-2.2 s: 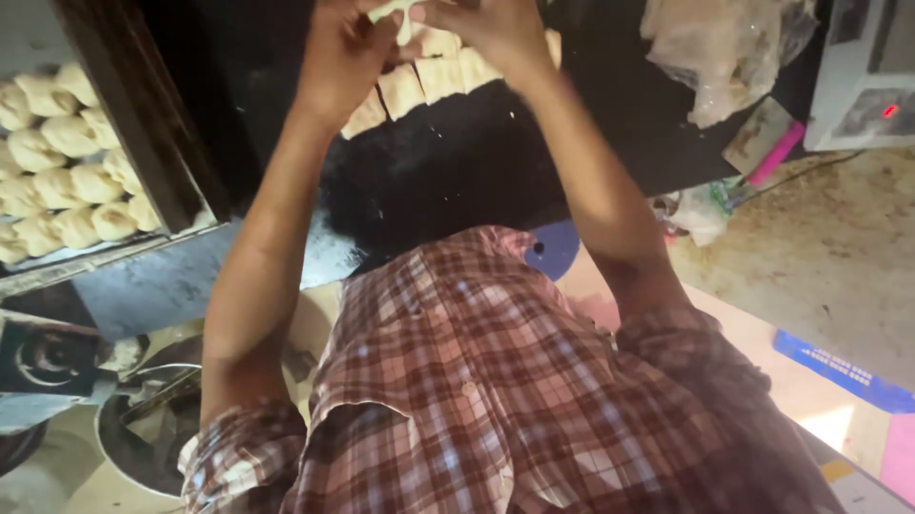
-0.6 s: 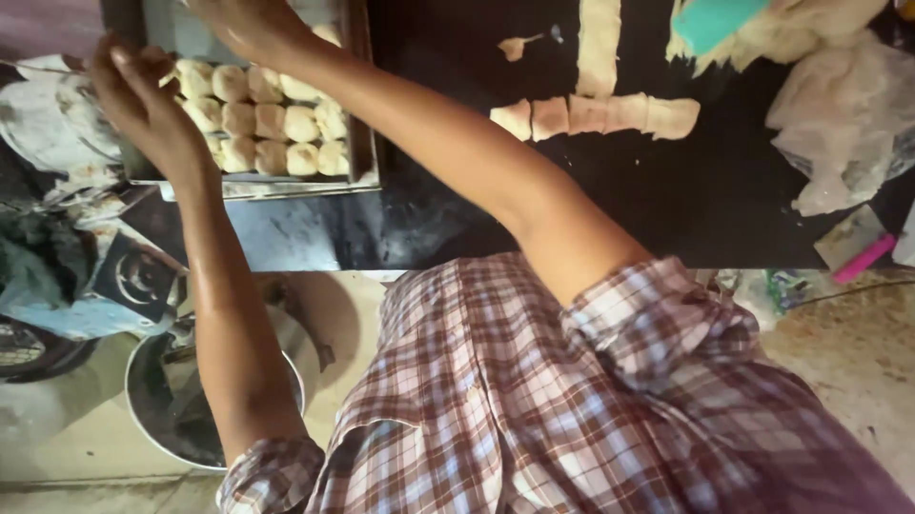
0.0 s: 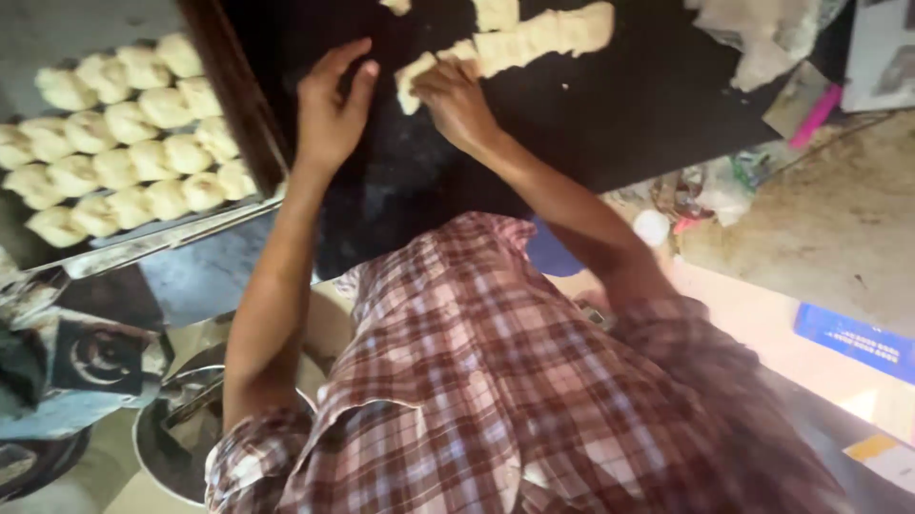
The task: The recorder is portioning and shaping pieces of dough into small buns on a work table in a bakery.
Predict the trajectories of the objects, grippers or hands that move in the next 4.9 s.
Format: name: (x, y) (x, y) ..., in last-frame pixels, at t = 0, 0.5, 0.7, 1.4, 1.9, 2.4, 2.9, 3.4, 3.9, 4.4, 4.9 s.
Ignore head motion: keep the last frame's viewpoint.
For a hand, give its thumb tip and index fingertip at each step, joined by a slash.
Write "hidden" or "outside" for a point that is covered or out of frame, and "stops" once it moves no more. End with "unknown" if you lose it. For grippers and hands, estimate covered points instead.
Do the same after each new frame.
small dough piece 2: (413, 83) (395, 107) (385, 79) (377, 67) (343, 109) (295, 88) (340, 126) (141, 118) outside stops
small dough piece 3: (457, 57) (457, 57) (457, 57) (457, 57) (457, 57) (457, 57) (457, 57) (457, 57) (356, 74) (393, 48) (396, 34)
left hand: (369, 72)/(360, 45) (396, 129)/(379, 97) (388, 102)/(369, 103) (395, 88)/(398, 55) (376, 89)/(369, 75) (352, 64)/(343, 21) (384, 126)/(372, 78) unknown
right hand: (426, 105)/(411, 92) (390, 53)/(371, 47) (402, 66)/(387, 47) (406, 72)/(394, 42) (399, 95)/(384, 53) (363, 78)/(343, 64) (392, 76)/(378, 46) (432, 117)/(430, 100) (386, 64)/(369, 36) (400, 33)/(395, 24) (422, 38)/(418, 11)

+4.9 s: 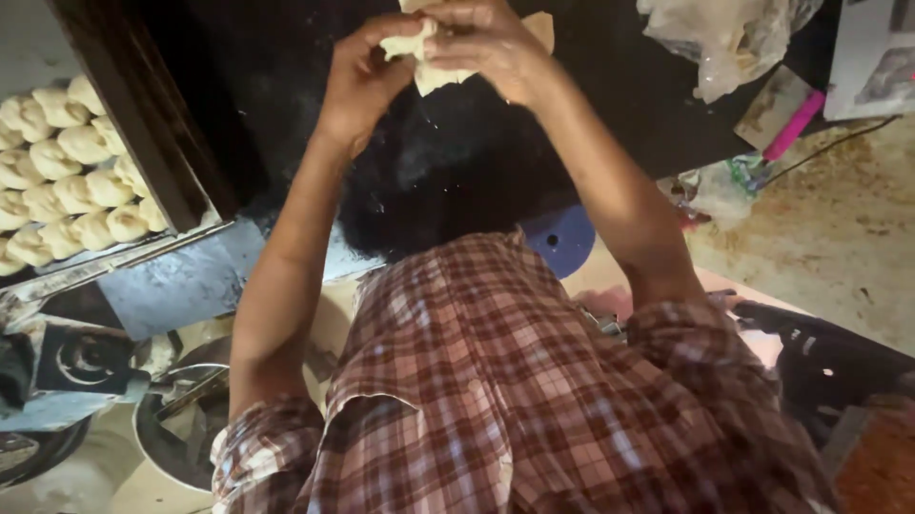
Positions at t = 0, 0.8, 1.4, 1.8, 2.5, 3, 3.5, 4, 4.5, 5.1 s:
small dough piece 3: (407, 41) (415, 74) (410, 54) (414, 55) (341, 64) outside outside outside outside outside
small dough piece 4: (436, 77) (436, 77) (436, 77) (436, 77) (436, 77) (436, 77) (436, 77) (436, 77) (418, 85) (416, 95)
left hand: (416, 70)/(418, 38) (401, 75)/(401, 48) (397, 49)/(399, 32) (398, 51)/(401, 33) (351, 74)/(353, 45) (176, 153)/(167, 124) (19, 202)/outside (45, 93)/outside (413, 102)/(408, 55) (387, 96)/(410, 84)
right hand: (431, 46)/(428, 20) (451, 105)/(456, 56) outside outside (374, 116)/(358, 104) outside outside (381, 105)/(376, 94) (427, 68)/(416, 50) (422, 95)/(410, 59)

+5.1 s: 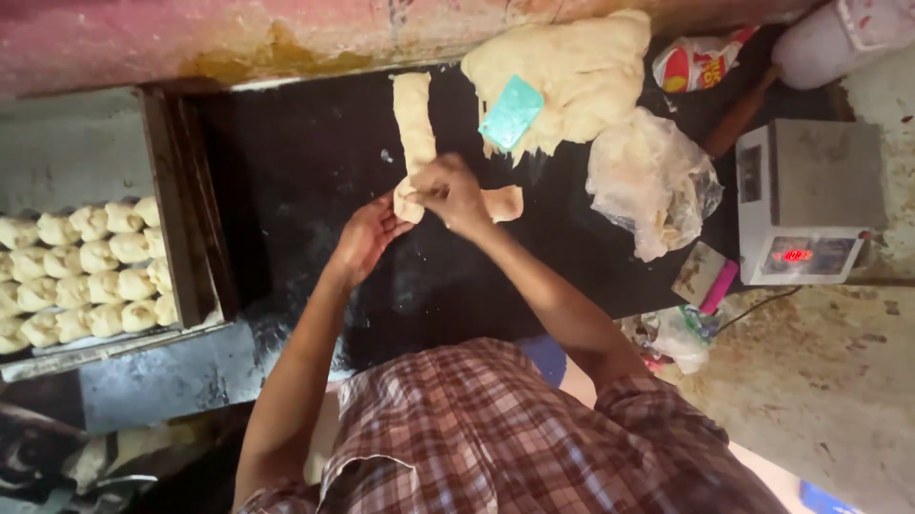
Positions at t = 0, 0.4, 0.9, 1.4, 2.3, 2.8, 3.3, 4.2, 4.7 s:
small dough piece 4: (409, 200) (406, 189) (394, 177) (401, 189) (359, 203) (375, 209) (325, 196) (195, 163) (195, 163)
small dough piece 5: (490, 186) (490, 186) (490, 186) (490, 186) (490, 186) (490, 186) (490, 186) (430, 167) (399, 152)
left hand: (384, 199)/(404, 192) (394, 184)/(405, 167) (394, 182)/(390, 165) (400, 200)/(407, 175) (357, 204)/(351, 185) (379, 218)/(380, 180) (89, 165)/(63, 150) (432, 169)/(439, 149) (410, 160)/(405, 150)
right hand: (413, 200)/(407, 173) (412, 205)/(408, 184) (406, 188)/(402, 174) (417, 189)/(417, 181) (387, 241)/(388, 234) (378, 196)/(383, 176) (160, 177)/(146, 166) (454, 192)/(442, 172) (447, 200)/(449, 200)

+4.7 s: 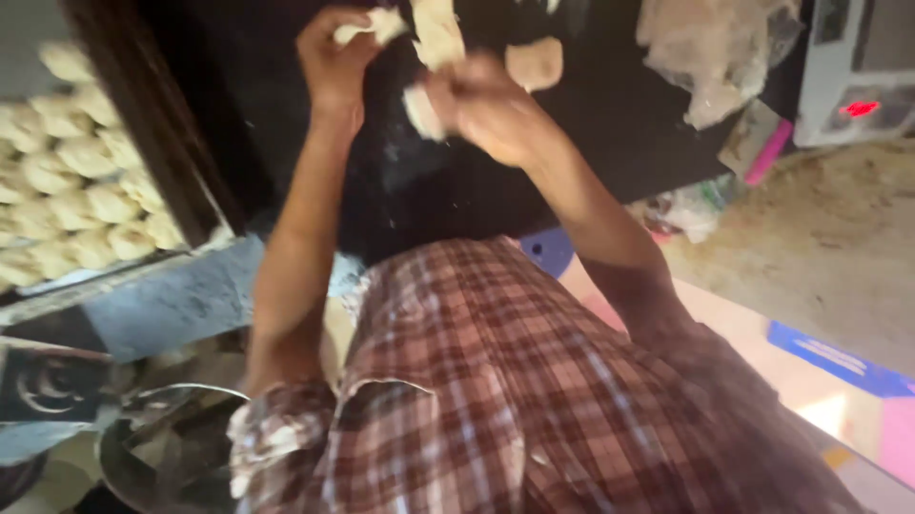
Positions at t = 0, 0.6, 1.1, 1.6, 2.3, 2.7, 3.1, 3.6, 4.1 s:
teal dough scraper: outside outside outside hidden hidden hidden (448, 57) outside outside
small dough piece 5: (372, 26) (388, 61) (203, 63) (36, 65) stops
small dough piece 6: (535, 64) (535, 64) (535, 64) (506, 46) (468, 76) (453, 88) (429, 98) (379, 40) (423, 53)
left hand: (389, 39)/(382, 23) (386, 71)/(399, 43) (182, 43)/(173, 13) (344, 50)/outside (435, 105)/(433, 82) (423, 115)/(418, 95) (425, 112)/(422, 92) (383, 58)/(370, 38) (415, 58)/(418, 37)
right hand: (440, 93)/(442, 94) (410, 112)/(391, 86) (496, 42)/(497, 24) (493, 61)/(498, 38) (490, 64)/(488, 56) unknown

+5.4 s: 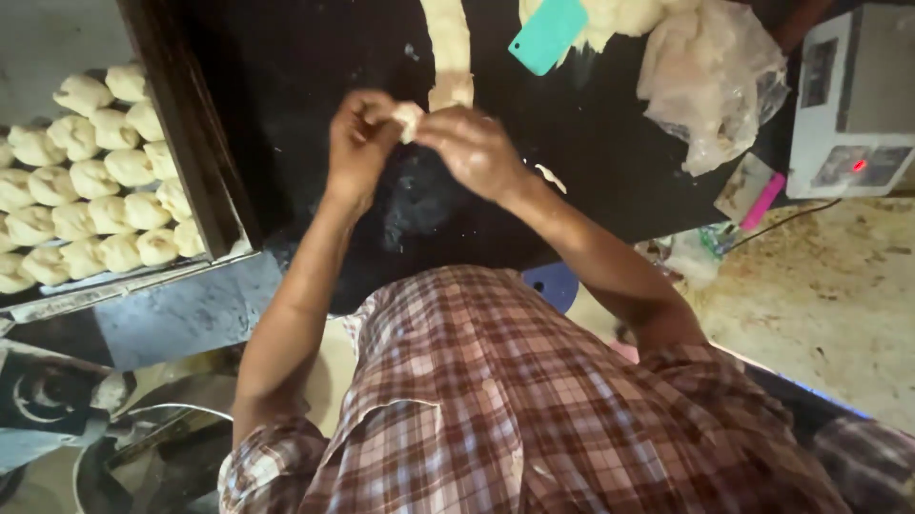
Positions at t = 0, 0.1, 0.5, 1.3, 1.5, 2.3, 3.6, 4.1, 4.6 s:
small dough piece 6: (406, 119) (396, 109) (394, 137) (64, 77) stops
small dough piece 7: (471, 127) (471, 127) (470, 138) (469, 151) (483, 106) (465, 109) (425, 107) (122, 40) hidden
tiny dough scrap: (550, 177) (550, 177) hidden hidden hidden hidden hidden (464, 123) (496, 143)
left hand: (404, 126)/(395, 110) (385, 111)/(383, 80) (396, 141)/(409, 114) (416, 135)/(408, 90) (438, 115)/(425, 87) (441, 98)/(442, 73) (420, 113)/(432, 96) (140, 58)/(120, 29) (90, 49)/(50, 22)
right hand: (426, 137)/(419, 122) (422, 153)/(415, 137) (421, 128)/(405, 94) (472, 147)/(463, 131) (467, 126)/(464, 101) (455, 146)/(450, 106) (443, 130)/(432, 118) (470, 139)/(467, 122) (498, 157)/(496, 139)

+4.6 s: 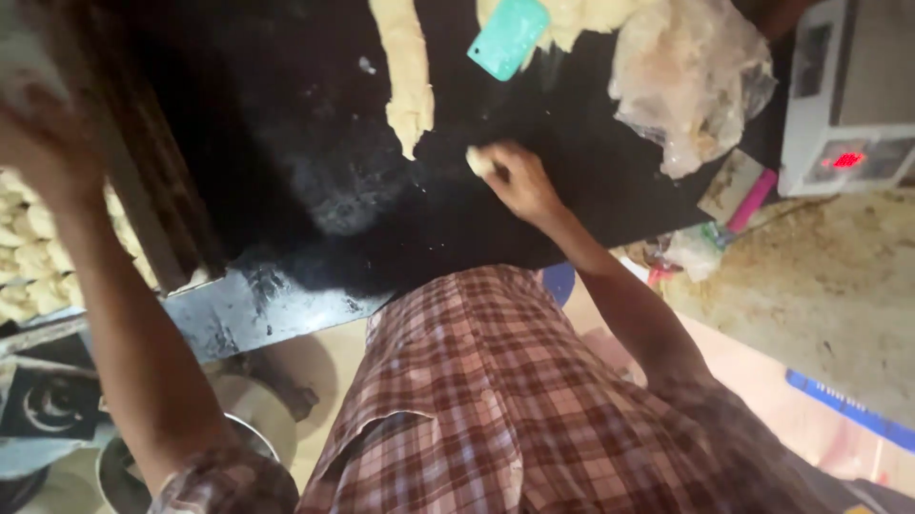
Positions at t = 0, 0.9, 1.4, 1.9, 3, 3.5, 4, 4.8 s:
teal dough scraper: (508, 37) (508, 37) (508, 37) (508, 37) (517, 38) (396, 114) (403, 91) (536, 53)
long dough strip: (405, 71) (405, 142) (542, 157) (544, 155) (460, 126) (475, 125) (472, 126) (474, 117)
tiny dough scrap: (479, 161) (477, 20) stops
left hand: (64, 109)/(20, 88) (331, 147)/(375, 144) (453, 132)/(453, 109) (428, 167)/(428, 140) (386, 191)/(357, 153) (373, 173)/(344, 136) (375, 172)/(345, 131) (367, 171)/(353, 135)
right hand: (485, 172)/(480, 155) (411, 166)/(395, 124) (499, 115)/(510, 91) (473, 189)/(498, 115) (502, 60)/(525, 60) (395, 101)/(399, 86) (400, 98)/(408, 58) (517, 58)/(535, 38)

